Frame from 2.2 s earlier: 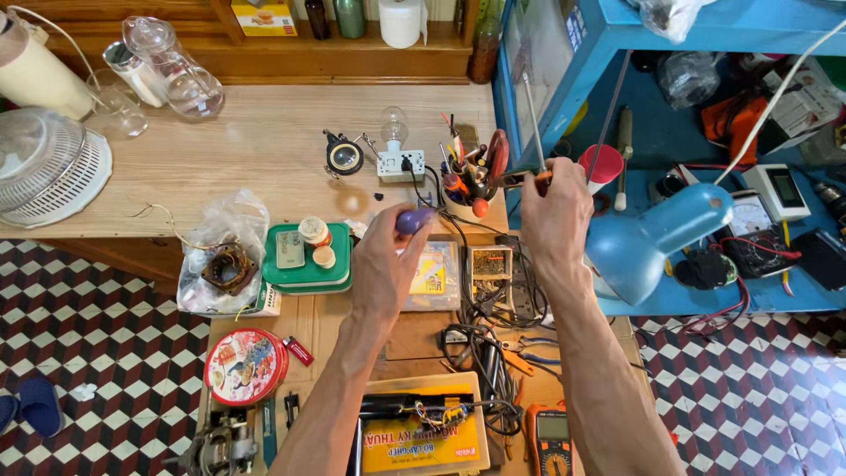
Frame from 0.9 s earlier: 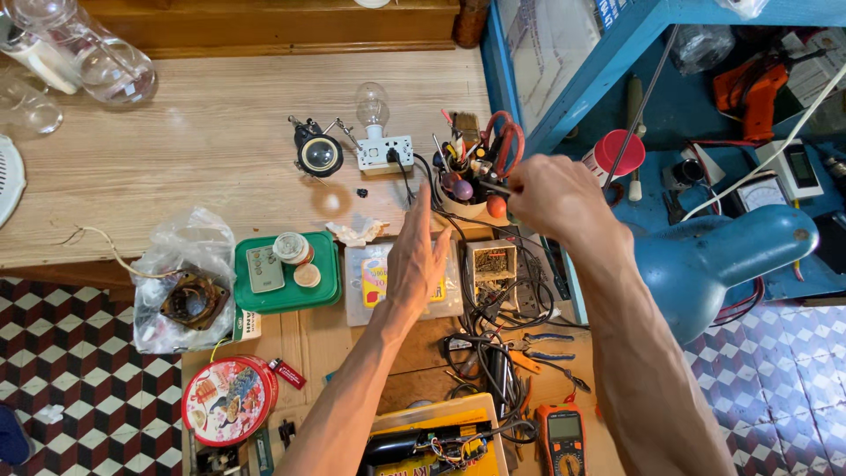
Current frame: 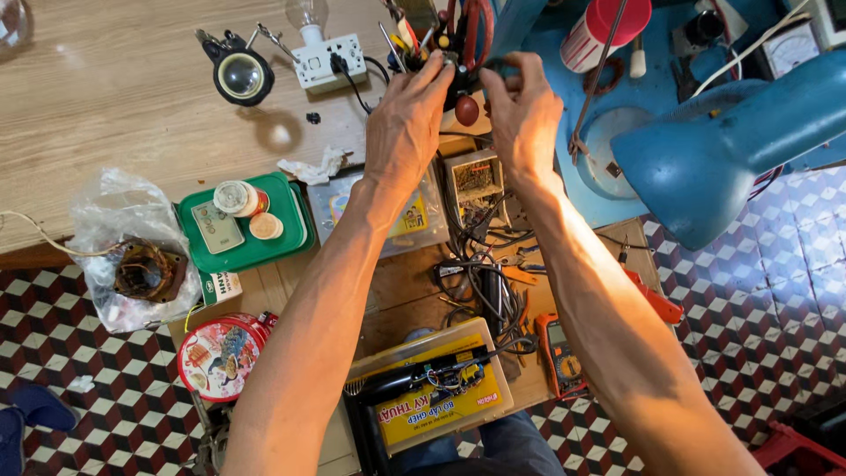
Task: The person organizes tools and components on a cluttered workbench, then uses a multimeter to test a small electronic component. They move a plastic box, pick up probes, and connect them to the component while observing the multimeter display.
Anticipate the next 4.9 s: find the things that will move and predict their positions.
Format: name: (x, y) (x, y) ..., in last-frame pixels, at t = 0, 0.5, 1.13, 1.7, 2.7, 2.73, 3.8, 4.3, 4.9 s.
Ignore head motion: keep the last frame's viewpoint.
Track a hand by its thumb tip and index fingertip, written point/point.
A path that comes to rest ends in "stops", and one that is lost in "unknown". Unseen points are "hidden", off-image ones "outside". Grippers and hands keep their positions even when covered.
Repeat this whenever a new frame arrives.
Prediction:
slim orange-handled tool: (517, 274) (517, 274) (517, 274) (517, 274) (511, 268) (511, 269) (469, 247) (428, 164) (430, 136)
worn pliers with orange-brown handles: hidden hidden (523, 343) (527, 331) (524, 299) (526, 300) (603, 324) (505, 149) (472, 98)
orange digital multimeter: (562, 354) (562, 354) (555, 366) (562, 318) stops
left hand: (439, 100)/(444, 67) (431, 113)/(440, 57) (520, 424)/(497, 393) (530, 458)/(507, 428) (537, 460)/(521, 430) (539, 459)/(522, 430) (479, 251)/(470, 238) (437, 166)/(430, 150) (433, 132)/(430, 125)
right hand: (486, 79)/(505, 65) (506, 187)/(509, 160) (545, 339)/(555, 302) (532, 319)/(541, 307) (528, 282)/(534, 281) (528, 282)/(535, 280) (584, 328)/(571, 328) (506, 160)/(504, 139) (467, 113)/(464, 98)

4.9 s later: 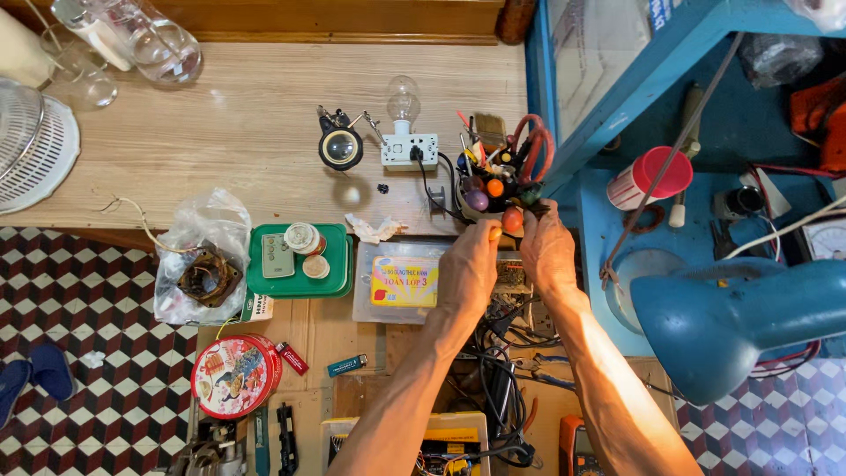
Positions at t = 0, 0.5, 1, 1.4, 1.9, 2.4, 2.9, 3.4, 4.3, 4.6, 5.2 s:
slim orange-handled tool: (494, 234) (479, 222) (480, 223) (508, 190) (508, 190) (508, 190) (508, 190) (508, 190) hidden hidden hidden
worn pliers with orange-brown handles: (535, 212) (540, 217) (545, 223) (549, 228) (549, 228) (549, 228) (549, 228) (549, 228) (549, 228) hidden hidden
orange digital multimeter: (576, 450) (576, 450) (574, 443) (573, 437) (570, 430) (549, 425) (556, 427) (565, 425) (609, 464) stops
left hand: (497, 232)/(496, 225) (485, 228)/(482, 218) (472, 234)/(477, 220) (485, 256)/(472, 228) (548, 342)/(541, 344) (514, 417)/(520, 418) (524, 457)/(519, 438) outside/(494, 469) outside outside outside
right hand: (529, 222)/(529, 209) (522, 238)/(526, 220) (501, 270)/(526, 242) (530, 309)/(556, 275) (587, 452)/(603, 421) outside/(609, 458) outside/(609, 469) outside/(605, 462) outside outside (619, 474)/(625, 471)

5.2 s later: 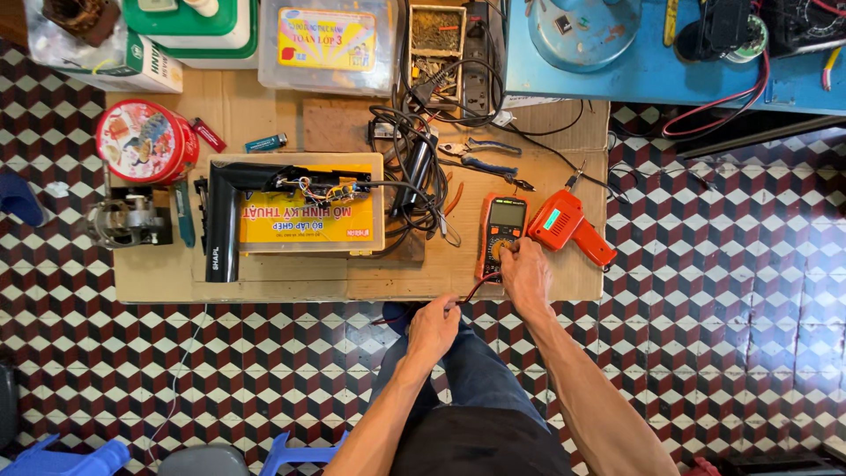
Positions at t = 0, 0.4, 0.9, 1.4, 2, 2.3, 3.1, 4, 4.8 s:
red multimeter probe with lead: (456, 301) (479, 288) (385, 358) (298, 369) (358, 330) (372, 331) (392, 333) (377, 309) (303, 315)
black multimeter probe with lead: hidden hidden hidden (301, 375) (344, 350) (359, 351) (372, 352) (344, 382) (293, 329)
left hand: (458, 307)/(455, 294) (486, 298)/(480, 288) (392, 364)/(384, 365) (319, 364)/(307, 376) (364, 339)/(364, 334) (381, 341)/(383, 338) (440, 412)/(423, 401) (323, 343)/(342, 332) (301, 352)/(320, 328)
right hand: (504, 248)/(513, 250) (507, 243)/(514, 249) (506, 242)/(515, 238) (509, 248)/(513, 241) (506, 253)/(508, 243) (510, 249)/(516, 240) (387, 345)/(417, 379) (377, 421)/(405, 409) (507, 248)/(510, 241)

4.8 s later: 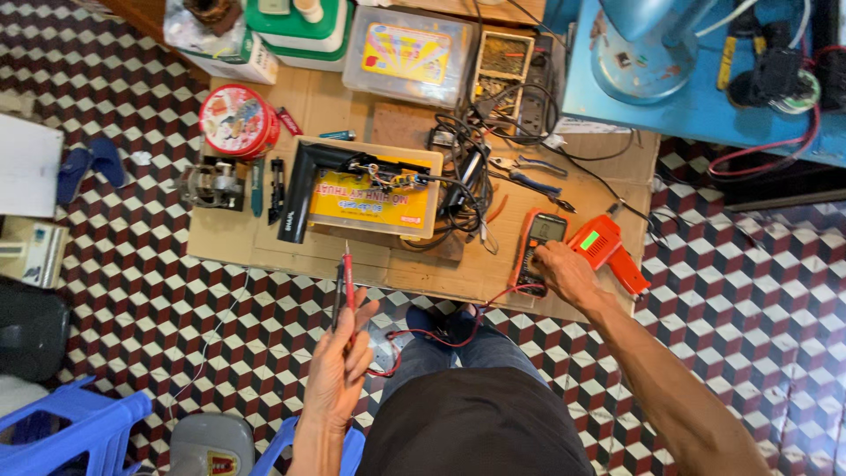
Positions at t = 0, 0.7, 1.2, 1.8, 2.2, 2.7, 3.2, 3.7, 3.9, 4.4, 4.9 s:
red multimeter probe with lead: (349, 280) (429, 254) (513, 264) (532, 217) (519, 135) (548, 146) (608, 261) (549, 247) (536, 250) (532, 250) (511, 268)
black multimeter probe with lead: (338, 291) (394, 266) (499, 266) (363, 240) (329, 223) (362, 193) (427, 215) (457, 245) (457, 251) (453, 254) (427, 261)
black power plug with cord: (482, 108) (482, 108) (482, 108) (482, 108) (482, 108) (502, 133) (577, 211) (500, 225) (489, 230) (482, 233) (447, 245)
left hand: (342, 311)/(361, 296) (420, 285)/(437, 276) (471, 292)/(465, 282) (362, 232)/(385, 236) (337, 218)/(359, 233) (356, 191)/(379, 208) (425, 217)/(438, 215) (455, 233)/(463, 233) (457, 237)/(464, 232) (455, 240)/(465, 237) (432, 251)/(439, 246)
right hand: (536, 266)/(540, 261) (485, 267)/(481, 266) (501, 270)/(487, 270) (522, 218)/(517, 230) (502, 126)/(500, 145) (529, 140)/(522, 147) (610, 232)/(598, 241) (522, 236)/(519, 228) (511, 245)/(506, 234) (505, 246)/(501, 234) (486, 262)/(478, 269)

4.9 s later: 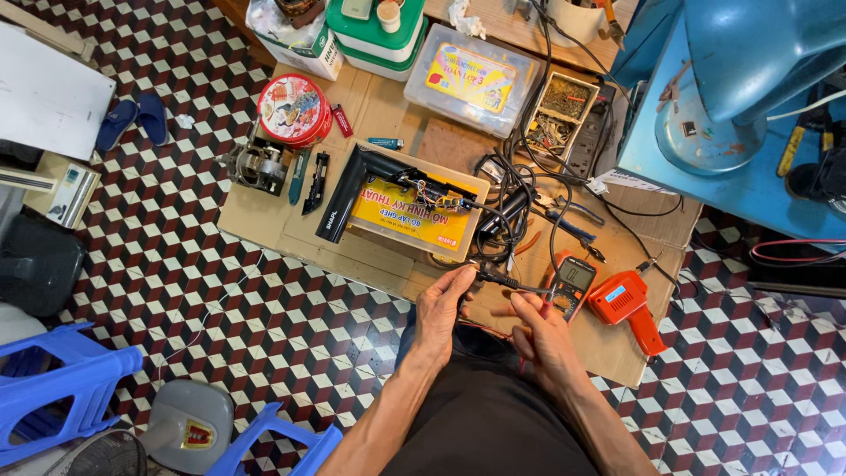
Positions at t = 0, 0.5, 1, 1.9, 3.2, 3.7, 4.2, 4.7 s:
red multimeter probe with lead: (545, 308) (590, 247) (584, 189) (459, 223) (457, 229) (458, 229) (467, 226) (476, 256)
black multimeter probe with lead: (461, 283) (432, 261) (431, 251) (416, 255) (415, 247) (413, 241) (411, 244) (428, 250)
black power plug with cord: (486, 274) (457, 254) (454, 241) (439, 235) (443, 236) (439, 235) (443, 234) (453, 240)
left hand: (470, 275)/(476, 270) (437, 254)/(442, 251) (443, 247)/(445, 247) (438, 250)/(436, 242) (433, 246)/(432, 237) (430, 239)/(429, 234) (432, 239)/(431, 231) (432, 238)/(443, 237)
right hand: (520, 297)/(509, 301) (578, 263)/(588, 233) (579, 207)/(583, 177) (455, 228)/(458, 220) (454, 235)/(460, 214) (448, 231)/(454, 216) (459, 229)/(461, 212) (455, 261)/(460, 243)

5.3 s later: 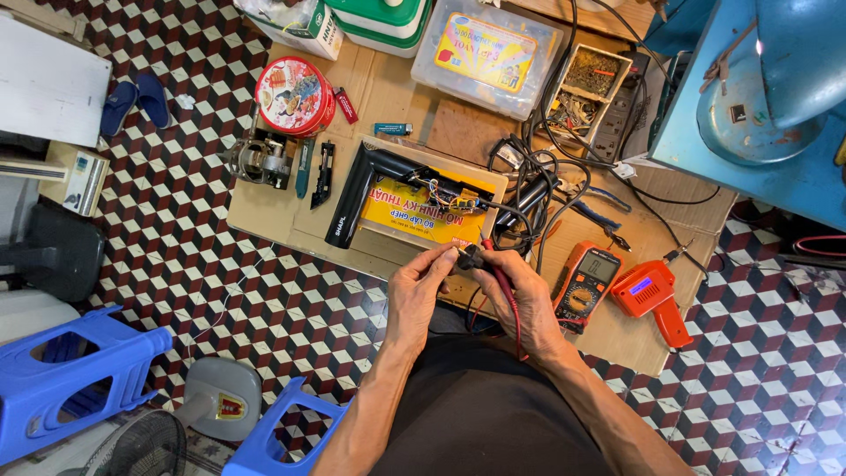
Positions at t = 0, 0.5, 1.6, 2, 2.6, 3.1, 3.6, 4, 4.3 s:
red multimeter probe with lead: (497, 267) (499, 255) (485, 244) (484, 242) (476, 240) (480, 239) stops
black multimeter probe with lead: (446, 264) (418, 266) (419, 266) (421, 265) (415, 260) (416, 258) (426, 255) stops
black power plug with cord: (471, 258) (443, 261) (442, 261) (441, 261) (436, 259) (437, 258) (455, 252) stops
left hand: (450, 257)/(457, 245) (425, 255)/(430, 247) (424, 254)/(430, 247) (424, 254)/(430, 247) (420, 252)/(425, 244) (423, 252)/(426, 245) (443, 245)/(443, 236) stops
right hand: (477, 277)/(480, 256) (481, 252)/(478, 227) (471, 240)/(471, 229) (471, 239)/(471, 228) (470, 240)/(470, 219) (469, 240)/(470, 227) stops

